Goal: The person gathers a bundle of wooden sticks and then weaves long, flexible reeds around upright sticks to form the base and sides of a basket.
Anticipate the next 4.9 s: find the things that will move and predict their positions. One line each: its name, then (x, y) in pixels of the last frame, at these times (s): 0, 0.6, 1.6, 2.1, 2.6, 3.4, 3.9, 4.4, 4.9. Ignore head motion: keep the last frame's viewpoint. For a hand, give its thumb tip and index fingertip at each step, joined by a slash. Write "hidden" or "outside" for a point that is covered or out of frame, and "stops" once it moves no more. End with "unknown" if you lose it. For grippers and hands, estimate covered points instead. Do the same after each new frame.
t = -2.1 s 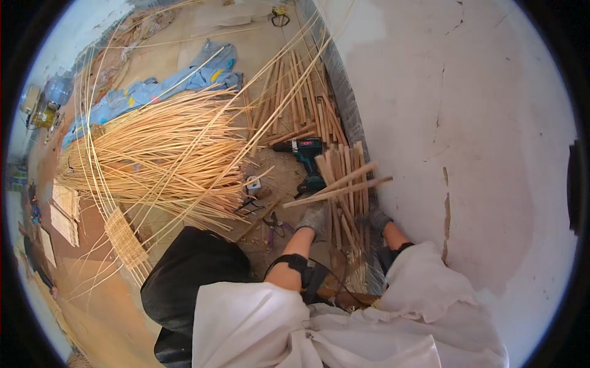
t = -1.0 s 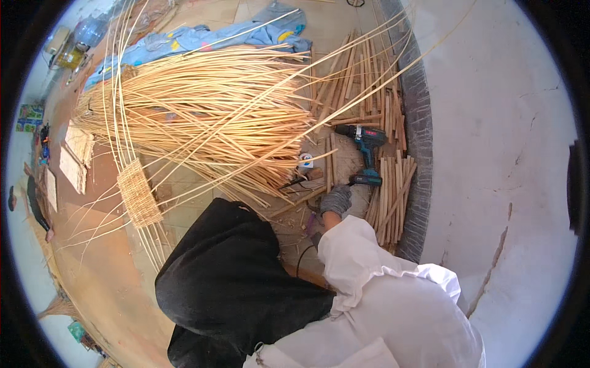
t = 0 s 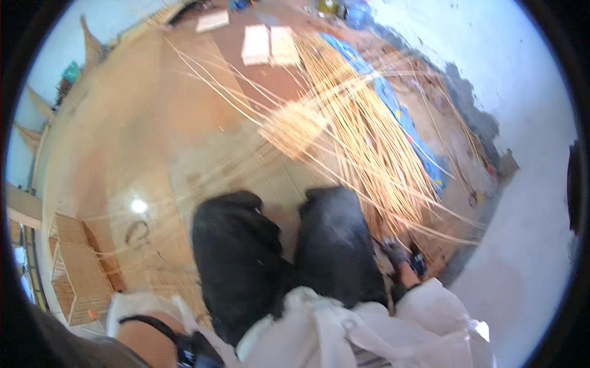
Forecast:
woven wicker panel with long spokes: (293, 129) (293, 129) (293, 106) outside (270, 17) (310, 101) (307, 155) (235, 142) (264, 198)
left hand: (79, 260)/(45, 213) (227, 230)/(218, 218) (222, 222)/(201, 205) (211, 167)/(157, 138) (96, 163)/(57, 137) (238, 86)/(237, 25) (251, 169)/(233, 149) (133, 171)/(115, 123) (206, 215)/(190, 194)
right hand: (384, 247)/(383, 248) (335, 173)/(340, 175) (314, 131)/(314, 133) (378, 65)/(367, 68) (337, 110)/(342, 83) (341, 145)/(348, 128) (334, 182)/(353, 184) (301, 176)/(315, 159) (332, 160)/(353, 124)

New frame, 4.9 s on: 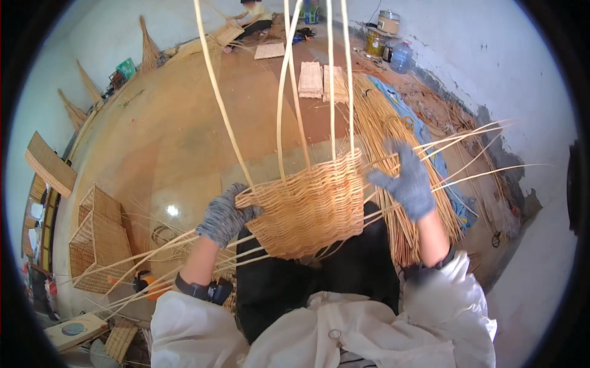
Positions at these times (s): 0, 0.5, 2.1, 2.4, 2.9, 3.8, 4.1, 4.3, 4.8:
woven wicker panel with long spokes: (309, 207) (309, 200) (318, 198) (300, 193) (312, 194) (316, 198) (313, 197) (308, 199) (314, 205)
left hand: (260, 211)/(248, 192) (262, 195)/(247, 176) (304, 176)/(290, 164) (299, 172)/(290, 160) (288, 182)/(274, 162) (323, 164)/(314, 161) (323, 160)/(313, 159) (322, 156)/(309, 154) (326, 165)/(315, 166)
right hand: (373, 171)/(389, 146) (344, 162)/(359, 149) (285, 59)/(269, 57) (228, 131)/(210, 124) (372, 137)/(366, 140) (376, 150)/(371, 151) (375, 153)/(371, 152) (366, 180)/(357, 171) (323, 109)/(320, 104)

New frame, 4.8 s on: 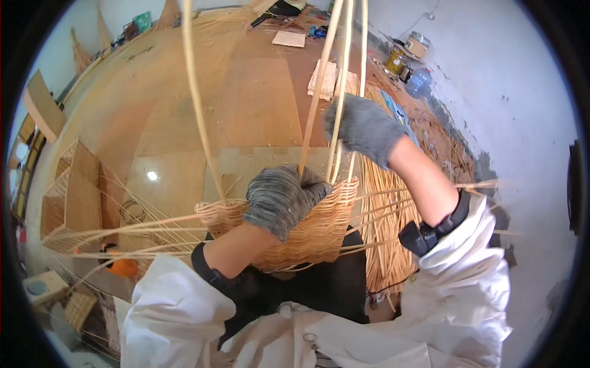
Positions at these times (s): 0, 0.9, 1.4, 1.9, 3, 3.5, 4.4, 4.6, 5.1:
woven wicker panel with long spokes: (300, 232) (286, 234) (304, 226) (303, 224) (321, 232) (316, 231) (312, 238) (317, 246) (303, 243)
left hand: (323, 193)/(310, 189) (305, 198)/(304, 178) (306, 200)/(305, 179) (319, 199)/(326, 179) (331, 201)/(328, 196) (329, 185)/(322, 185) (332, 206)/(327, 198) (343, 219)/(339, 207) (311, 219)/(321, 196)
right hand: (334, 129)/(333, 123) (320, 225)/(338, 201) (313, 124)/(298, 94) (387, 175)/(378, 171) (382, 192)/(368, 184) (367, 175)/(354, 171) (358, 168)/(347, 165) (313, 154)/(312, 156) (292, 187)/(291, 175)

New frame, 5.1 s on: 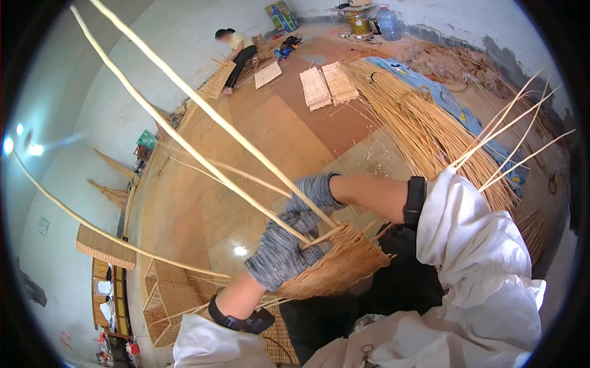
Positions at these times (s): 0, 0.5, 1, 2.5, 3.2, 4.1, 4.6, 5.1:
woven wicker panel with long spokes: (336, 267) (337, 259) (321, 267) (127, 168) (190, 141) (337, 265) (311, 273) (303, 282)
left hand: (323, 247)/(323, 222) (333, 247)/(326, 210) (340, 242)/(333, 222) (43, 213)/(50, 201) (49, 100)/(69, 82) (266, 268)/(268, 259) (250, 295)/(253, 286) (263, 276)/(261, 266)
right hand: (308, 222)/(304, 211) (221, 212)/(234, 214) (397, 180)/(381, 174) (470, 145)/(461, 118) outside/(303, 8) (401, 178)/(396, 189) (357, 212)/(367, 197) (264, 270)/(251, 244)

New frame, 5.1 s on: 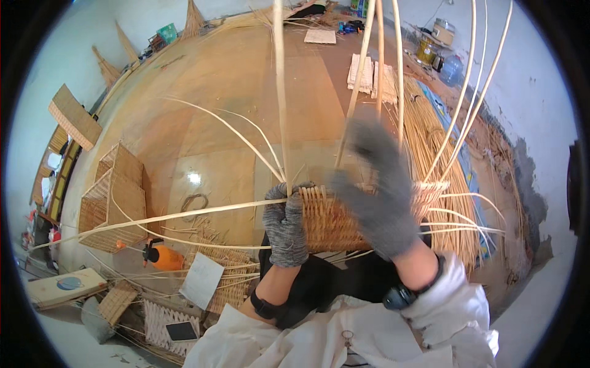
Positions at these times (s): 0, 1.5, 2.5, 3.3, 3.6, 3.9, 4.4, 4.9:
woven wicker panel with long spokes: (341, 221) (329, 209) (339, 209) (377, 219) (362, 236) (358, 231) (370, 233) (372, 235)
thick wooden stick: hidden hidden hidden (515, 226) (383, 97) (408, 106) (320, 126) (320, 136)
left hand: (300, 195)/(295, 185) (289, 170)/(290, 164) (336, 176)/(341, 168) (309, 197)/(303, 177) (329, 223)/(326, 178) (342, 214)/(336, 184) (348, 222)/(337, 193) (343, 223)/(337, 192)
right hand: (352, 181)/(364, 144) (482, 279)/(482, 276) outside (508, 211)/(503, 195) (358, 139)/(345, 109) (391, 137)/(369, 112) (302, 137)/(304, 140) (312, 170)/(318, 168)

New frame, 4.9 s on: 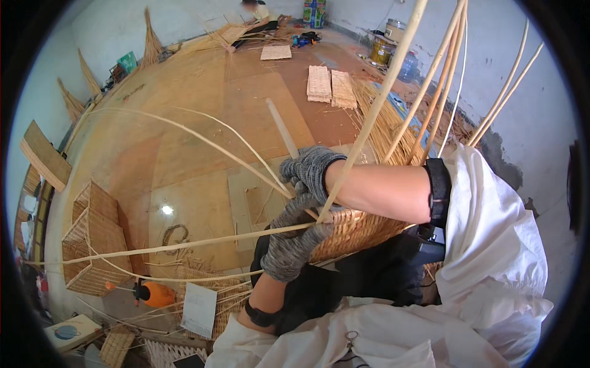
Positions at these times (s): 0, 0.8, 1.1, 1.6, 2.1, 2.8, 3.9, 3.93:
woven wicker panel with long spokes: (360, 233) (377, 225) (377, 230) (375, 228) (371, 226) (362, 226) (371, 220) (367, 219)
thick wooden stick: (293, 152) (307, 164) (313, 160) (301, 157) (294, 156) (282, 168) (301, 148) (297, 150)
left hand: (331, 227)/(319, 201) (320, 220)/(318, 210) (333, 226)/(318, 217) (334, 229)/(319, 223) (340, 217)/(322, 215) (332, 199)/(317, 201) (337, 219)/(334, 178) (337, 219)/(334, 178)
right hand: (289, 185)/(294, 182) (410, 164)/(392, 163) (389, 231)/(384, 221) (372, 218)/(381, 203) (364, 210)/(390, 193) (361, 141)/(356, 133) (306, 131)/(298, 122) (292, 132)/(285, 118)

